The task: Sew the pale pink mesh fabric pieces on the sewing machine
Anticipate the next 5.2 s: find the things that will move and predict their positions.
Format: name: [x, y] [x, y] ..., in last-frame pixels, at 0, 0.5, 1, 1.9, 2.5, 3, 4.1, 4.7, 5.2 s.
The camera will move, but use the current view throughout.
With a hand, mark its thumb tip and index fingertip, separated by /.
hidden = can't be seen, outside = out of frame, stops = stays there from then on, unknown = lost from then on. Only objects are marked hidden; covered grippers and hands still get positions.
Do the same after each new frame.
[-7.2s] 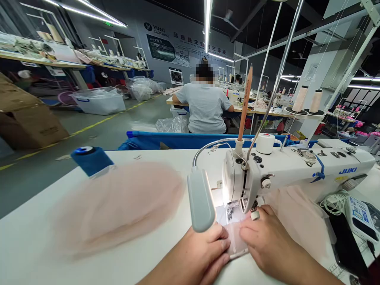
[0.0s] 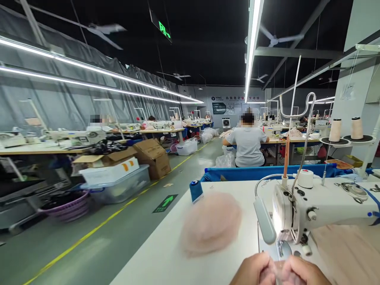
pale pink mesh fabric piece: [278, 271] [284, 280] outside outside outside [292, 284] [293, 279] [290, 272] [287, 263]
left hand: [272, 284]/[266, 280] [282, 270]/outside [285, 268]/[275, 282] [287, 273]/[276, 284] [288, 271]/outside [282, 267]/[288, 284] outside/[287, 266] outside/[285, 283] [278, 271]/[284, 282]

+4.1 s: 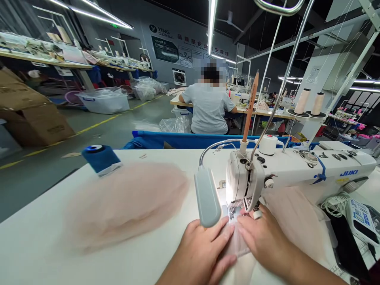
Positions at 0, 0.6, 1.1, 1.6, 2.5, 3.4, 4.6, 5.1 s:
pale pink mesh fabric piece: [237, 241] [236, 239] [233, 231] [230, 227] [234, 240] [234, 241] [234, 237] [232, 235]
left hand: [226, 255]/[234, 232] [222, 256]/[228, 250] [223, 240]/[228, 248] [230, 233]/[221, 249] [213, 245]/[224, 249] [231, 240]/[226, 257] unknown
right hand: [241, 230]/[238, 231] [248, 235]/[242, 245] [247, 227]/[243, 234] [246, 226]/[247, 234] [236, 261]/[242, 242] [234, 247]/[245, 253] [238, 245]/[241, 247] [241, 234]/[240, 233]

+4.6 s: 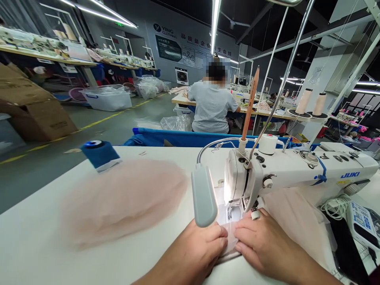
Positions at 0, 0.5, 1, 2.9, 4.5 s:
pale pink mesh fabric piece: [231, 237] [229, 235] [226, 226] [232, 241] [231, 239]
right hand: [236, 246]/[238, 247] [239, 235]/[237, 234] [243, 227]/[235, 220] [250, 237]/[242, 243] [239, 241]/[238, 246]

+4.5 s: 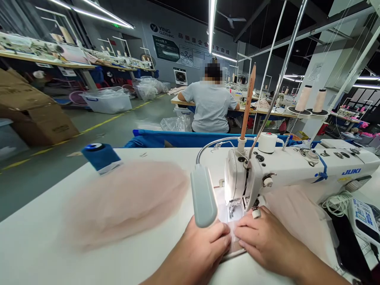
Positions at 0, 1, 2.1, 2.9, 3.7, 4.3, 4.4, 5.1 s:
pale pink mesh fabric piece: [233, 237] [229, 229] [218, 246] [224, 239] [227, 247] stops
left hand: [222, 237]/[227, 250] [222, 224]/[225, 210] [200, 236]/[199, 238] [229, 234]/[229, 247] [232, 236]/[217, 248] [235, 239]/[222, 245] [235, 239]/[221, 246] [233, 240]/[227, 240]
right hand: [241, 239]/[240, 244] [244, 224]/[235, 217] [231, 257]/[230, 265] [230, 238]/[233, 235] [237, 235]/[239, 246] [236, 236]/[234, 243] [236, 236]/[235, 244] [237, 237]/[237, 245]

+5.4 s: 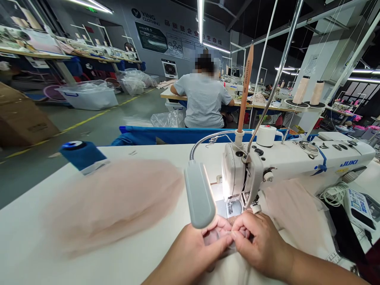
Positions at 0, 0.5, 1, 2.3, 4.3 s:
pale pink mesh fabric piece: [227, 244] [227, 243] [228, 244] [225, 239] [230, 234]
left hand: [236, 237]/[228, 241] [233, 233]/[229, 242] [233, 233]/[226, 249] [235, 232]/[223, 248] unknown

